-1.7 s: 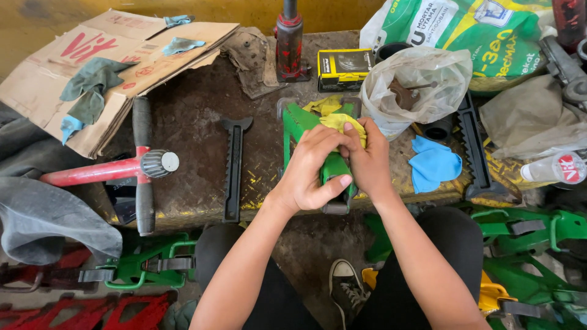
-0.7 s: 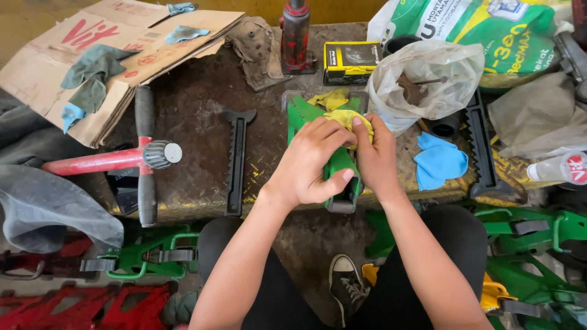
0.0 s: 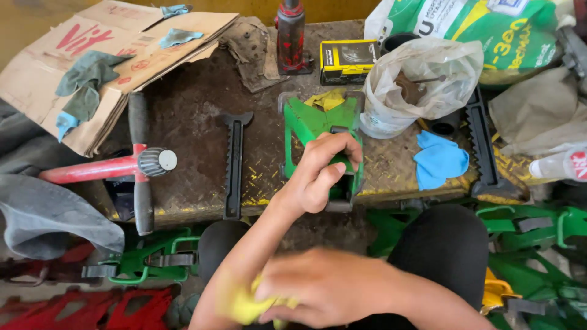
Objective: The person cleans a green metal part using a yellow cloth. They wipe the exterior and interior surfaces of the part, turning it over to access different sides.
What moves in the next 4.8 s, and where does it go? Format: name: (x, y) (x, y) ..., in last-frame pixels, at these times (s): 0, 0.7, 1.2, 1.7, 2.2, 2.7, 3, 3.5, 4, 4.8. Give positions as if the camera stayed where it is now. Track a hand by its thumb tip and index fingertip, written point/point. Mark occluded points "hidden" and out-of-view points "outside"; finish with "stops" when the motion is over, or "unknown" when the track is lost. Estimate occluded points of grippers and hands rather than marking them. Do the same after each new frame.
green metal jack stand base: (321, 133) (318, 134) (324, 139) (329, 138) (331, 136) (336, 131) (344, 135) (337, 152) (295, 156) (308, 194)
yellow cloth: (252, 301) (337, 111) (347, 103) (362, 135) (394, 143) (367, 163) (367, 162) (371, 189) (346, 181) (316, 165)
left hand: (346, 174)/(355, 160) (352, 174)/(356, 162) (357, 205)/(360, 185) (358, 200)/(360, 182) (359, 188)/(362, 173) (360, 177)/(362, 164) (358, 175)/(365, 155) (360, 216)/(357, 193) (288, 210)/(290, 186) (337, 276)/(324, 245)
right hand: (273, 311)/(268, 289) (357, 119)/(344, 111) (366, 114)/(357, 94) (350, 166)/(345, 164) (408, 143)/(399, 138) (337, 182)/(347, 162) (343, 184)/(353, 158) (385, 189)/(377, 168) (362, 169)/(361, 158) (329, 160)/(306, 159)

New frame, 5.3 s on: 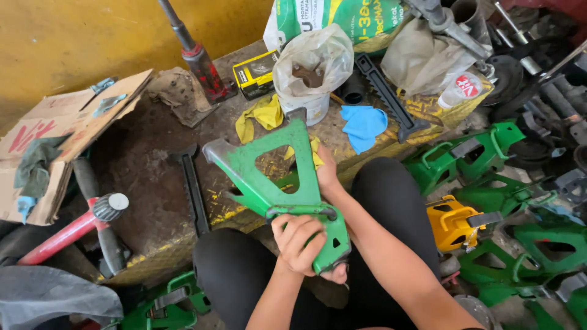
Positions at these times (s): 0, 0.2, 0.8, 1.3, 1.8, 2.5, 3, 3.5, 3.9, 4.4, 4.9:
green metal jack stand base: (284, 188) (289, 186) (286, 164) (278, 153) (276, 145) (283, 152) (286, 156) (288, 161) (291, 163) (289, 153) (288, 152)
yellow cloth: (308, 152) (316, 151) (308, 144) (302, 144) (310, 116) (272, 124) (273, 126) (273, 142) (262, 148) (244, 144) (255, 141)
left hand: (340, 260)/(320, 237) (343, 252)/(324, 226) (339, 222)/(319, 202) (323, 204)/(303, 178) (304, 172)/(275, 145) (307, 186)/(267, 151) (315, 209)/(286, 155) (314, 219)/(289, 166) (275, 183)/(246, 144) (235, 153)/(235, 138) (254, 148)/(259, 133)
right hand: (312, 149)/(306, 148) (317, 147)/(311, 141) (312, 139)/(302, 140) (302, 142)/(295, 141) (313, 104)/(304, 97) (275, 133)/(272, 125) (278, 132)/(271, 123) (275, 127)/(270, 131) (270, 156)/(259, 137) (269, 162)/(260, 152) (268, 162)/(264, 159)

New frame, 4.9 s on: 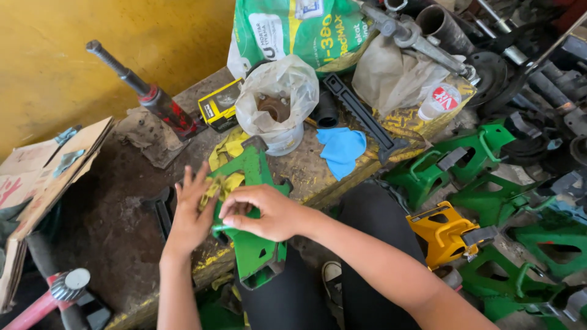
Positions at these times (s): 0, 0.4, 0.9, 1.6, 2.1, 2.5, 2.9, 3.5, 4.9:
green metal jack stand base: (251, 206) (253, 206) (254, 210) (268, 202) (270, 195) (270, 194) (273, 193) (272, 198) (267, 217)
yellow cloth: (220, 188) (218, 177) (232, 171) (256, 142) (253, 136) (239, 154) (232, 153) (229, 154) (263, 257)
left hand: (219, 196)/(224, 178) (212, 179)/(210, 165) (233, 152)/(227, 165) (270, 133)/(258, 144) (270, 134)/(260, 139) (226, 139)/(221, 142) (201, 140)/(207, 150) (195, 152)/(211, 164) (267, 262)/(265, 247)
right hand: (228, 223)/(224, 217) (228, 222)/(225, 215) (231, 224)/(227, 217) (243, 216)/(246, 209) (246, 209)/(247, 204) (245, 214)/(248, 208) (244, 211)/(247, 206) (245, 215)/(247, 210) (286, 171)/(287, 164)

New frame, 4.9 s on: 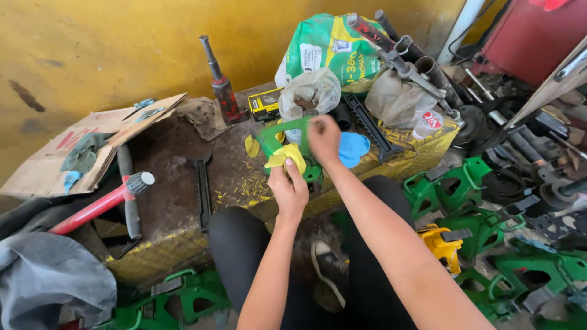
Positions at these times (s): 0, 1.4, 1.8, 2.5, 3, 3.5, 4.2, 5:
green metal jack stand base: (289, 147) (269, 114) (269, 127) (256, 129) (228, 102) (245, 123) (246, 118) (251, 117)
yellow cloth: (286, 159) (235, 78) (235, 88) (218, 83) (237, 89) (262, 106) (277, 116) (308, 115)
left hand: (289, 160)/(289, 153) (238, 73)/(244, 80) (237, 83)/(242, 87) (218, 79)/(225, 81) (243, 89)/(231, 75) (240, 120)/(226, 117) (253, 115)/(235, 115) (249, 114)/(237, 113)
right hand: (305, 130)/(307, 125) (276, 103)/(258, 115) (270, 115)/(251, 128) (272, 111)/(264, 137) (257, 101)/(241, 83) (263, 120)/(261, 97) (271, 126)/(271, 133) (302, 118)/(322, 114)

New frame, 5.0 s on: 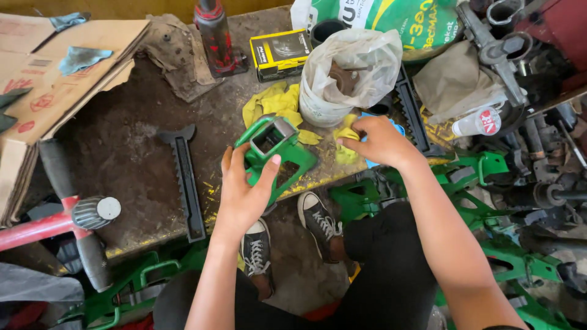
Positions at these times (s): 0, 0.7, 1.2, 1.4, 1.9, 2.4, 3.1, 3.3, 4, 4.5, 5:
green metal jack stand base: (275, 156) (281, 160) (268, 174) (268, 174) (268, 174) (268, 174) (269, 174) (272, 170) (267, 171) (268, 171) (262, 175)
yellow cloth: (347, 140) (314, 146) (318, 161) (294, 160) (253, 155) (273, 99) (269, 123) (280, 108) (297, 105) (271, 103) (282, 128)
left hand: (276, 160)/(251, 141) (273, 163)/(251, 146) (292, 179)/(244, 131) (285, 169)/(273, 147) (243, 167)/(254, 149) (219, 147)/(228, 137) (272, 155)/(251, 133) (271, 154)/(250, 133) (275, 151)/(238, 133) (276, 152)/(248, 128) (274, 154)/(248, 133)
right hand: (339, 144)/(366, 142) (311, 141)/(296, 127) (335, 145)/(334, 127) (303, 154)/(302, 140) (261, 170)/(261, 153) (291, 106)/(286, 101) (262, 122)/(267, 120) (265, 106)/(272, 112) (308, 92)/(304, 99) (280, 101)/(269, 103) (291, 129)/(284, 110)

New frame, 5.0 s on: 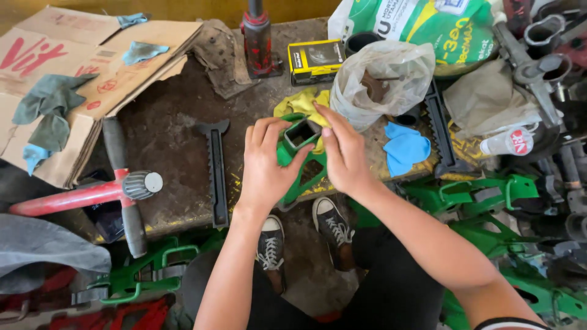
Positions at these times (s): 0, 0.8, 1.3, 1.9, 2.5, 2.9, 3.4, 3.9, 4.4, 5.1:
green metal jack stand base: (301, 159) (299, 157) (298, 154) (303, 153) (306, 158) (305, 159) (298, 151) (227, 169) (203, 199) (216, 185)
yellow cloth: (318, 122) (330, 131) (332, 137) (318, 147) (332, 121) (333, 124) (415, 93) (450, 130) (344, 174) (241, 217)
left hand: (309, 145)/(288, 122) (309, 146)/(279, 126) (310, 145)/(282, 126) (312, 142)/(283, 125) (320, 140)/(276, 118) (325, 142)/(290, 117) (264, 131)/(250, 121) (205, 131)/(220, 114) (170, 143)/(194, 106) (137, 160)/(187, 110)
right hand: (327, 124)/(322, 106) (318, 143)/(336, 122) (321, 144)/(329, 129) (319, 140)/(315, 143) (331, 133)/(334, 122) (337, 124)/(334, 125) (444, 100)/(416, 83) (460, 145)/(475, 140) (227, 209)/(206, 192) (259, 238)/(254, 226)

